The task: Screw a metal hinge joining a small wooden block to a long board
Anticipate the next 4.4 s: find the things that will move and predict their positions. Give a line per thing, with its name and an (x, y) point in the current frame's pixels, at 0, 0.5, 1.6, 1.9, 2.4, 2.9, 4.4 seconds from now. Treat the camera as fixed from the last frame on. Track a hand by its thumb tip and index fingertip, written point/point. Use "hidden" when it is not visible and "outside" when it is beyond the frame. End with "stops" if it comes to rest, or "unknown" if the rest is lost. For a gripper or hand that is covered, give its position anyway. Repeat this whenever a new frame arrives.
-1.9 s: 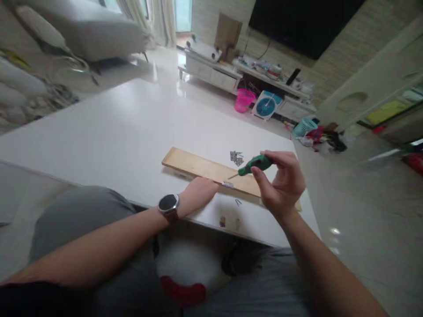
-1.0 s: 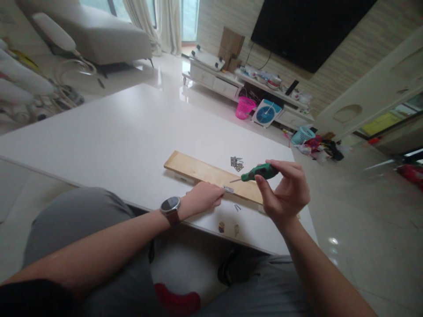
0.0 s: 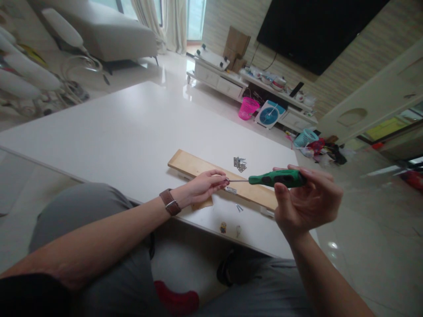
green-handled screwdriver: (268, 179) (271, 174) (270, 173) (267, 169) (266, 169) (260, 169) (245, 164)
left hand: (225, 178)/(224, 176) (233, 185)/(226, 180) (229, 188)/(228, 188) (228, 186)/(227, 187) (219, 185)/(225, 183) (219, 191)/(223, 194) (238, 182)/(238, 178)
right hand: (274, 182)/(305, 169) (279, 176)/(308, 164) (279, 170)/(304, 160) (269, 172)/(300, 155) (268, 171)/(295, 154) (262, 171)/(280, 155) (247, 164)/(253, 146)

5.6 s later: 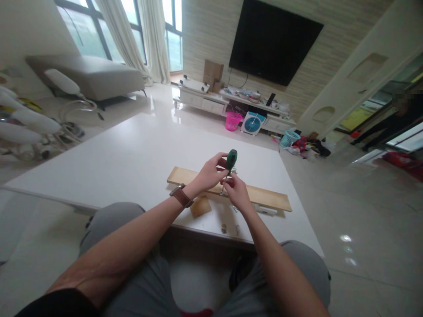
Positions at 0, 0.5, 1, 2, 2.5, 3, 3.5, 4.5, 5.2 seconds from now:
left hand: (228, 172)/(231, 160) (235, 172)/(227, 158) (233, 175)/(235, 162) (234, 175)/(232, 163) stops
right hand: (223, 182)/(221, 177) (220, 183)/(221, 185) stops

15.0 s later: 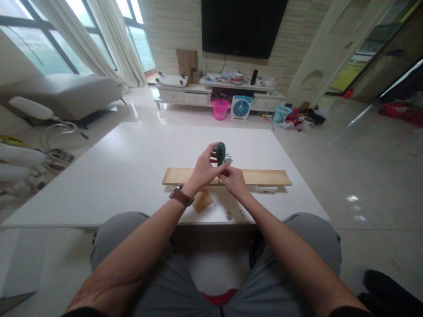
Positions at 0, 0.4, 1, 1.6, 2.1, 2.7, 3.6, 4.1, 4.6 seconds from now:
left hand: (226, 165)/(223, 146) (223, 164)/(220, 149) (227, 163)/(222, 153) (222, 163)/(222, 143) (225, 165)/(222, 156) (226, 165)/(222, 151) (224, 165)/(222, 139) (225, 165)/(221, 152) (225, 166)/(223, 148)

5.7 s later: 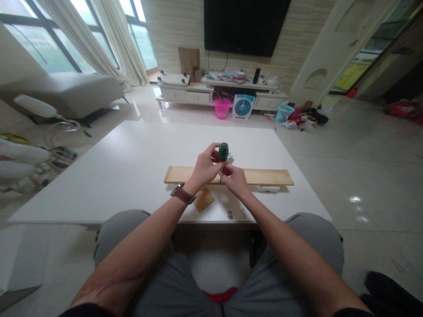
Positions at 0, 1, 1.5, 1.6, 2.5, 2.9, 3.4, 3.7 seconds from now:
green-handled screwdriver: (223, 157) (224, 157) (226, 160) (228, 159) (230, 159) (248, 154) (273, 179) (281, 194)
left hand: (225, 164)/(224, 149) (223, 165)/(225, 158) (227, 167)/(227, 160) (230, 166)/(228, 160) (219, 167)/(225, 158) (210, 179)/(212, 182) (210, 194)/(211, 199) (208, 197)/(207, 202)
right hand: (219, 172)/(220, 175) (221, 172)/(220, 170) (222, 173)/(225, 162) (222, 172)/(225, 164) (227, 154)/(237, 144) (248, 150)/(259, 138) (267, 184)/(275, 166) (274, 199)/(288, 176)

